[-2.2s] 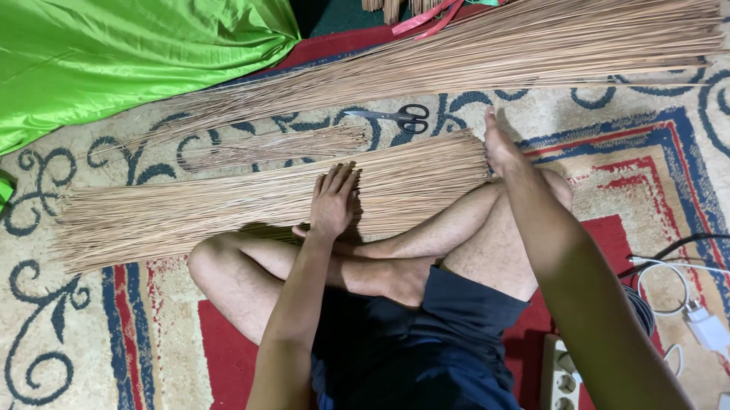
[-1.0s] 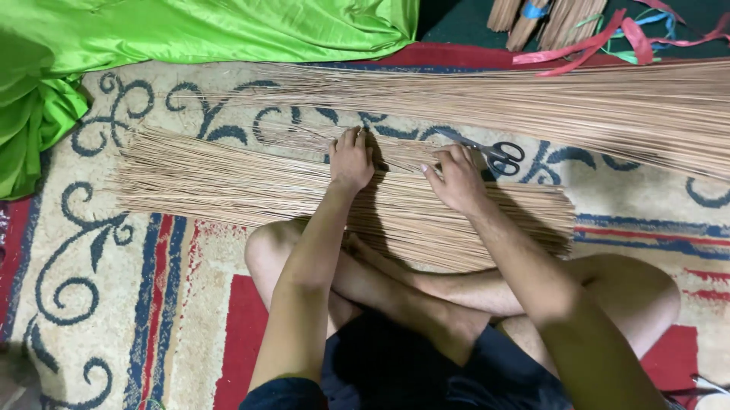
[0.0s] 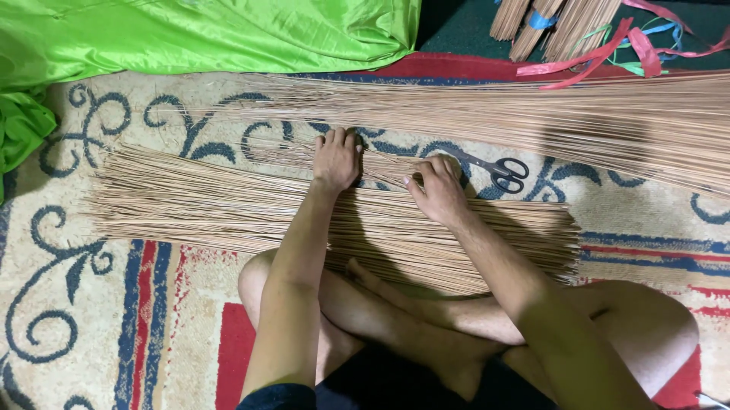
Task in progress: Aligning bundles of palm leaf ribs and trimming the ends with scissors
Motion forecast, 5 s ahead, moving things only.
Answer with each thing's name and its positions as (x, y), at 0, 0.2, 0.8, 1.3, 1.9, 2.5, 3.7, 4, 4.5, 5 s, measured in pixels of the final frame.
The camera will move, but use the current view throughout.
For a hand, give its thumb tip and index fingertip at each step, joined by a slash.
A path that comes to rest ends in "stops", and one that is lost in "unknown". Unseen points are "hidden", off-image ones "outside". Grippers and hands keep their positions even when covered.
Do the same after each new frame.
single long palm leaf rib: hidden hidden hidden hidden hidden hidden (438, 127) (449, 130) (473, 185) (491, 210)
left hand: (361, 149)/(351, 141) (360, 151)/(350, 149) (382, 126)/(381, 125) (385, 124)/(385, 125) (381, 124)/(382, 124) (386, 129)/(380, 126) (412, 128)/(405, 127) (425, 132)/(422, 133) (377, 185)/(376, 187) (444, 236)/(401, 226)
right hand: (407, 181)/(415, 167) (410, 179)/(417, 166) (429, 163)/(435, 153) (430, 166)/(435, 156) (430, 167)/(435, 157) (431, 169)/(436, 159) (430, 172)/(437, 162) (453, 154)/(460, 136) (498, 195)/(500, 193) (490, 214)/(490, 208)

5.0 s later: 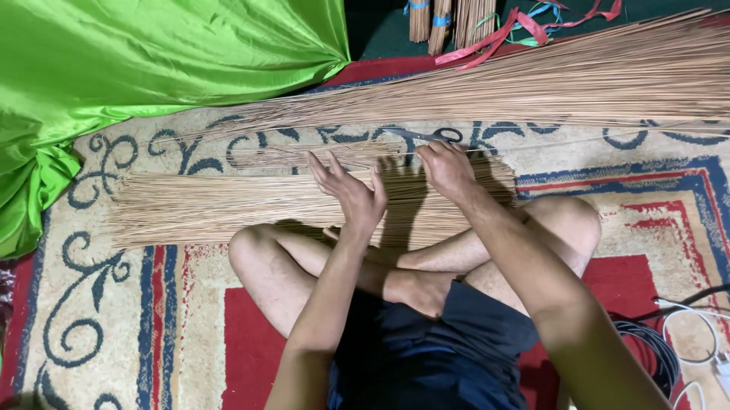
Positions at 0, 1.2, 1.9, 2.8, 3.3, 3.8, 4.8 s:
single long palm leaf rib: (420, 155) (419, 176) (417, 181) (329, 179) stops
left hand: (373, 167)/(326, 150) (382, 186)/(384, 183) (401, 187)/(399, 187) (361, 189)/(373, 181) (357, 185)/(366, 176) (354, 189)/(368, 180) (370, 182)/(368, 181)
right hand: (420, 158)/(419, 154) (435, 181)/(435, 176) (430, 188)/(430, 184) (503, 176)/(504, 169) (504, 176)/(501, 173) (502, 178)/(502, 174) (525, 165)/(514, 164)

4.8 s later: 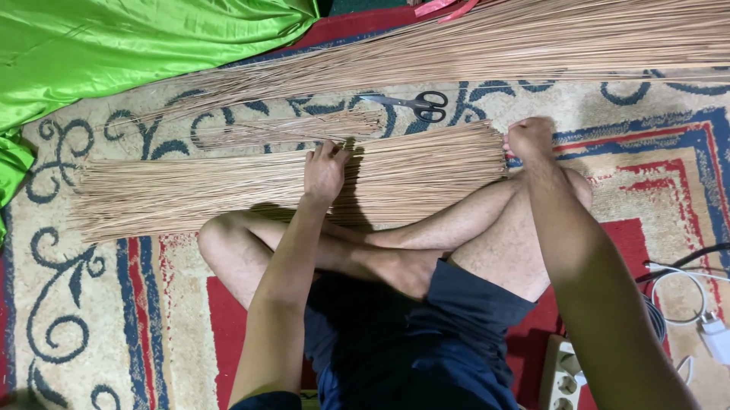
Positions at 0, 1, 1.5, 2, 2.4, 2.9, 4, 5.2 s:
single long palm leaf rib: (308, 159) (303, 172) (300, 211) (311, 221) (290, 200) (310, 145) (364, 95) (366, 185)
left hand: (349, 158)/(347, 156) (351, 177)/(346, 163) (359, 215)/(355, 203) (374, 219)/(367, 208) (343, 193)/(342, 188) (320, 159)/(318, 154) (347, 108)/(349, 102) (352, 196)/(357, 189)
right hand: (516, 130)/(504, 129) (475, 163)/(485, 163) (467, 188)/(479, 182) (480, 244)/(512, 233) (359, 153)/(400, 134) (387, 122)/(392, 119) (384, 110)/(381, 90) (381, 193)/(379, 189)

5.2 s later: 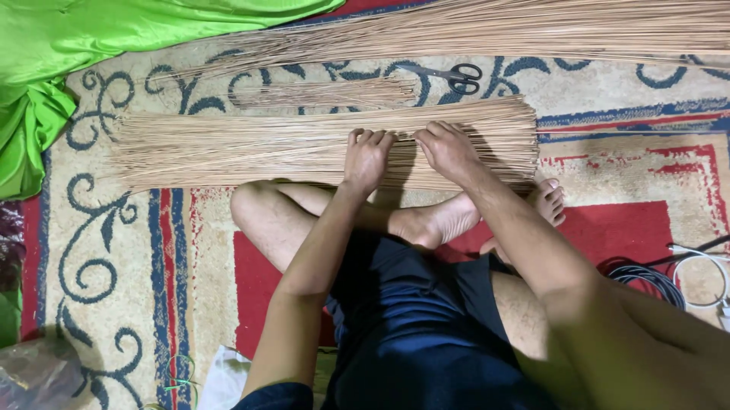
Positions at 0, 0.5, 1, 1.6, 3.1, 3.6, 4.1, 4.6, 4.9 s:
single long palm leaf rib: (404, 134) (401, 132) (377, 127) (381, 122) (364, 116) (360, 119) stops
left hand: (388, 145)/(393, 140) (374, 141)/(377, 138) (342, 136)/(343, 132) (373, 129)/(371, 130) (426, 120)/(424, 119) (424, 122)/(425, 121) (418, 129)/(420, 127) stops
right hand: (418, 142)/(417, 138) (431, 140)/(431, 137) (464, 130)/(464, 127) (463, 131)/(462, 125) (515, 116)/(521, 112) (516, 119)/(518, 115) (522, 123)/(519, 117) stops

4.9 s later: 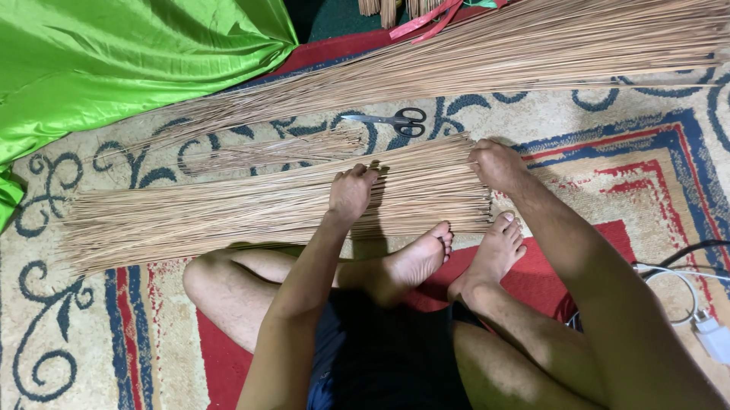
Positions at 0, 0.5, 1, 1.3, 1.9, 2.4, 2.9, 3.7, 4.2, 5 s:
single long palm leaf rib: (310, 180) (311, 180) (296, 176) (282, 173) (279, 175) (264, 185) (264, 197) (325, 177) (369, 174) (407, 175)
left hand: (372, 181)/(374, 180) (372, 182)/(375, 179) (359, 167)/(362, 165) (345, 157)/(348, 156) (347, 158)/(348, 162) (346, 160)/(345, 167) (365, 181)/(368, 181) (320, 193)/(324, 190) (343, 184)/(346, 183) (328, 190)/(332, 189)
right hand: (472, 168)/(470, 163) (471, 168)/(471, 163) (478, 148)/(473, 134) (460, 119)/(467, 115) (459, 119)/(472, 109) (454, 124)/(469, 114) (385, 180)/(379, 179) (415, 174)/(407, 168) (392, 180)/(388, 177) (423, 181)/(416, 179)

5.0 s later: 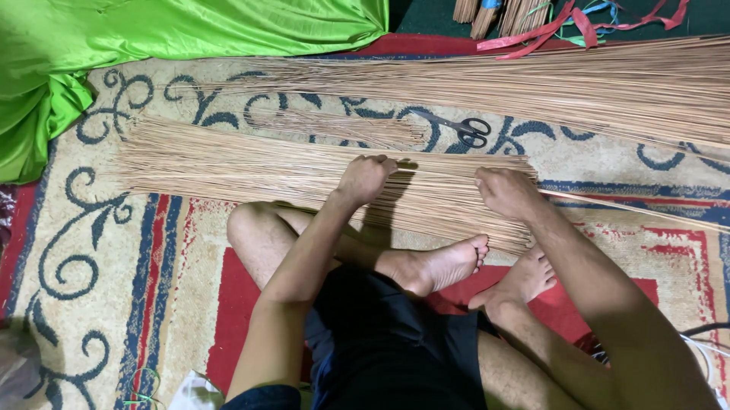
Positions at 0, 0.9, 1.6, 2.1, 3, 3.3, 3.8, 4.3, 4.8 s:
black-handled scissors: (459, 128) (459, 128) (459, 128) (461, 132) (418, 107) (412, 108) (409, 108) (409, 115) (406, 122)
single long palm leaf rib: (468, 180) (488, 195) (482, 178) (464, 172) (447, 164) (445, 162) (447, 163) (449, 165) (453, 170)
left hand: (385, 174)/(389, 175) (405, 179)/(409, 175) (385, 145)/(384, 131) (385, 140)/(381, 125) (393, 137)/(398, 127) (393, 137)/(397, 126) (396, 136)/(401, 125) (397, 140)/(402, 130) (400, 146)/(403, 136)
right hand: (483, 189)/(475, 186) (429, 184)/(424, 186) (426, 160)/(422, 170) (474, 148)/(477, 136) (420, 124)/(440, 110) (418, 123)/(437, 109) (418, 119)/(437, 103) (419, 125)/(434, 106) (412, 116)/(415, 108)

